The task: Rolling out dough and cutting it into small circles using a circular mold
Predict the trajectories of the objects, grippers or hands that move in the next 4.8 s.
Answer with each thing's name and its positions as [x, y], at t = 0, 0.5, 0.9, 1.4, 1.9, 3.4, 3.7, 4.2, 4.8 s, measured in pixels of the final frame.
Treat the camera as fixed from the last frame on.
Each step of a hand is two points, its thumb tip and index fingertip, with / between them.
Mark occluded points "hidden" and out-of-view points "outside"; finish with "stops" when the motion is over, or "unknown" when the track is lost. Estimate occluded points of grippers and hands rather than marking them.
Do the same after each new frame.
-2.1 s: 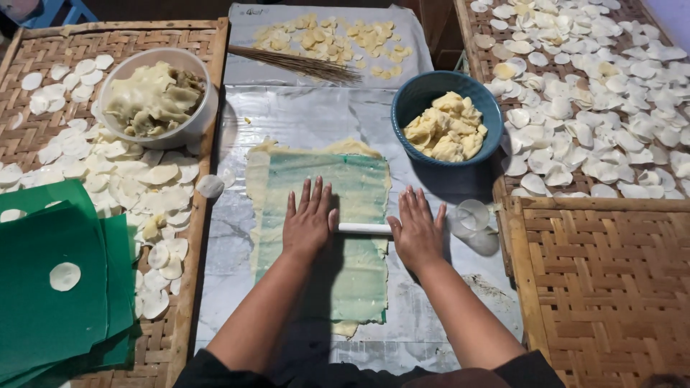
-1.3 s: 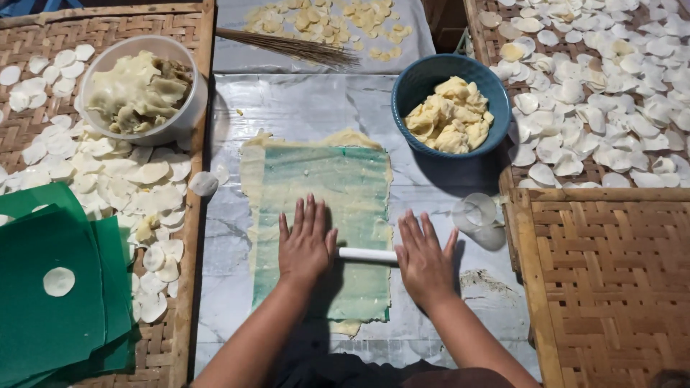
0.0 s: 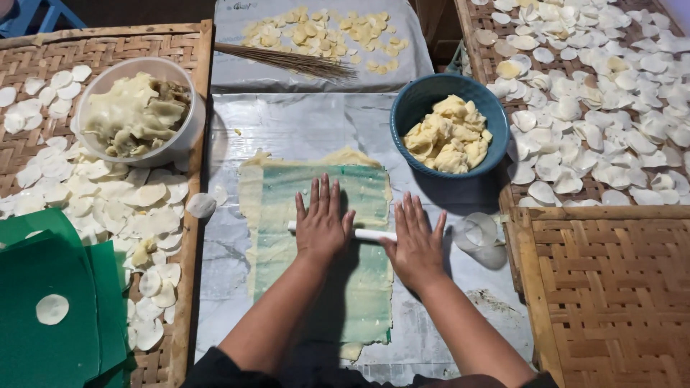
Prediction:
white rolling pin: [361, 234] [359, 258] [359, 232] [358, 212] [361, 187] [360, 187] [359, 189] [349, 190] [348, 173]
left hand: [353, 212]/[335, 183] [341, 305]/[328, 270] [313, 302]/[300, 270] [311, 242]/[311, 212] [328, 201]/[318, 170] [320, 201]/[321, 171] [316, 188]/[320, 178] [304, 192]/[309, 182] [297, 182]/[304, 169]
right hand: [379, 237]/[398, 205] [365, 286]/[375, 249] [349, 261]/[363, 228] [346, 237]/[360, 208] [340, 218]/[354, 185] [354, 177]/[347, 169] [360, 192]/[347, 172] [357, 178]/[349, 163] [353, 171]/[358, 155]

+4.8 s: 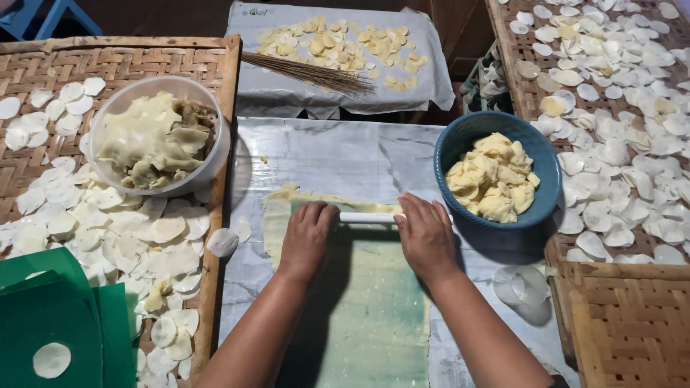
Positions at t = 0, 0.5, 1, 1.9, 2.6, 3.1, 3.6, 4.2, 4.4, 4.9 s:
white rolling pin: [386, 218] [375, 211] [373, 205] [364, 244] [364, 216] [361, 197] [382, 300] [401, 354] [402, 358] [404, 382]
left hand: [328, 223]/[336, 210] [350, 199]/[332, 173] [349, 190]/[330, 168] [335, 247]/[341, 234] [352, 217]/[345, 185] [351, 210]/[355, 192] [364, 302]/[366, 288] [367, 317]/[360, 284] [367, 333]/[350, 292] [364, 349]/[343, 308]
right hand: [394, 217]/[398, 199] [381, 210]/[402, 181] [377, 202]/[401, 169] [388, 269]/[393, 234] [377, 236]/[399, 203] [428, 230]/[424, 206] [474, 353]/[474, 326] [451, 323]/[459, 295] [439, 332]/[449, 298] [439, 352]/[447, 314]

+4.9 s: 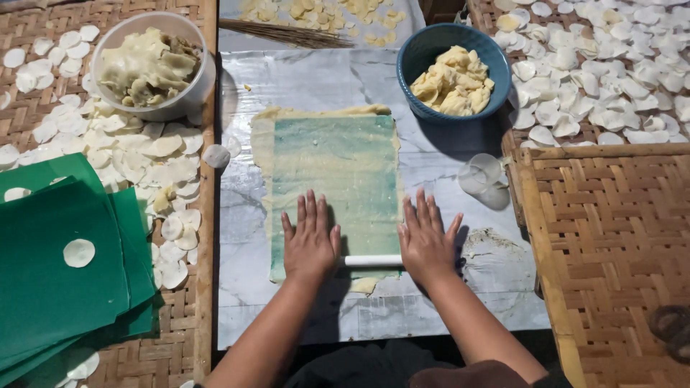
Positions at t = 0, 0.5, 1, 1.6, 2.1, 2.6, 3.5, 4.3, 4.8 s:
white rolling pin: [375, 260] [381, 301] [457, 216] [457, 226] stops
clear plastic cup mold: [480, 174] [480, 174] [480, 174] [440, 201] [385, 266] [380, 265] [376, 261] [382, 227] [379, 228]
left hand: [339, 227]/[322, 199] [346, 303]/[336, 271] [271, 253]/[253, 228] [271, 250]/[254, 227] [269, 252]/[253, 229] [267, 253]/[254, 230] [263, 257]/[249, 232] stops
right hand: [400, 225]/[406, 199] [416, 313]/[411, 291] [466, 253]/[488, 235] [430, 221]/[440, 181] [387, 287]/[380, 246] [365, 295]/[373, 235] [360, 243]/[366, 239] [373, 240]/[372, 208] [369, 245]/[370, 209]

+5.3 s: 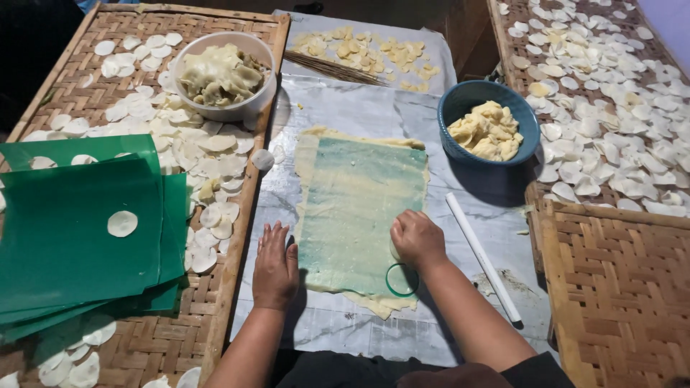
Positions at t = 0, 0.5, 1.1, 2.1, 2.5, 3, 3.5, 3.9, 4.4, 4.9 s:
clear plastic cup mold: [405, 239] [405, 240] [411, 212] [404, 198] [419, 177] [414, 183] [412, 182] [415, 157] [412, 157] [403, 206]
right hand: [393, 225]/[402, 232] [398, 252]/[402, 225] [402, 217]/[412, 196] [386, 204]/[403, 187] [408, 187]/[416, 164] [400, 182]/[411, 168] [402, 181]/[413, 170] [406, 149]/[418, 142] [404, 150]/[416, 145] [393, 206]/[398, 193]

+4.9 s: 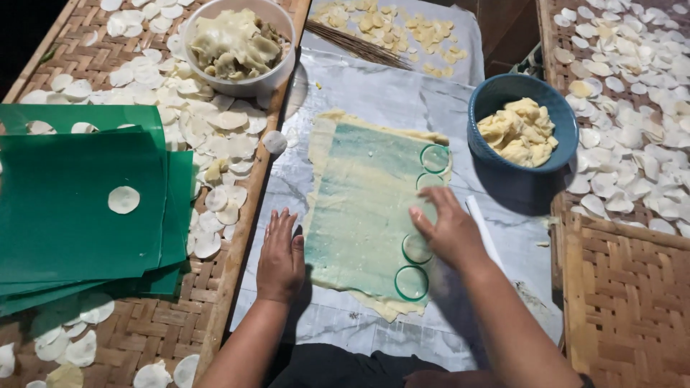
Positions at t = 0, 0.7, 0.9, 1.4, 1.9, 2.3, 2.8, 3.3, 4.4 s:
clear plastic cup mold: [425, 213] [381, 280] [384, 281] [380, 276] [377, 271] [398, 238] [387, 237] [387, 236] [395, 204]
right hand: [414, 213]/[420, 198] [370, 288]/[382, 259] [370, 291]/[384, 259] [368, 285]/[384, 257] [362, 279]/[374, 259] [388, 247]/[400, 223] [375, 244]/[385, 222] [371, 240]/[386, 225] [383, 211]/[393, 192]

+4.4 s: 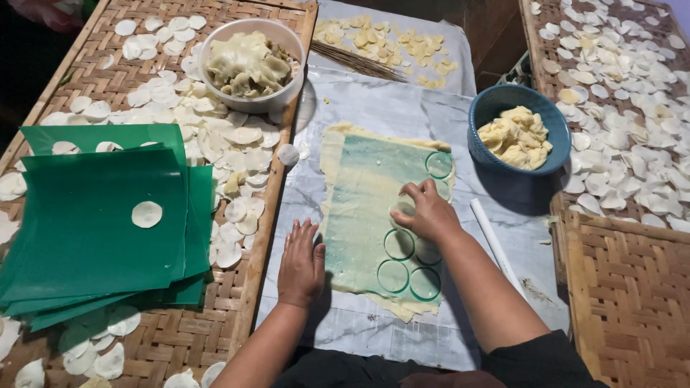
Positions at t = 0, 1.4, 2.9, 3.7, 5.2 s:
clear plastic cup mold: [406, 207] [414, 178] [414, 156] [404, 205] [361, 265]
left hand: [324, 246]/[318, 224] [324, 245]/[317, 225] [326, 241]/[319, 221] [320, 243]/[316, 220] [307, 244]/[301, 221]
right hand: [395, 214]/[404, 196] [402, 185]/[411, 168] [403, 158]/[413, 143] [390, 216]/[398, 189] [351, 272]/[358, 250]

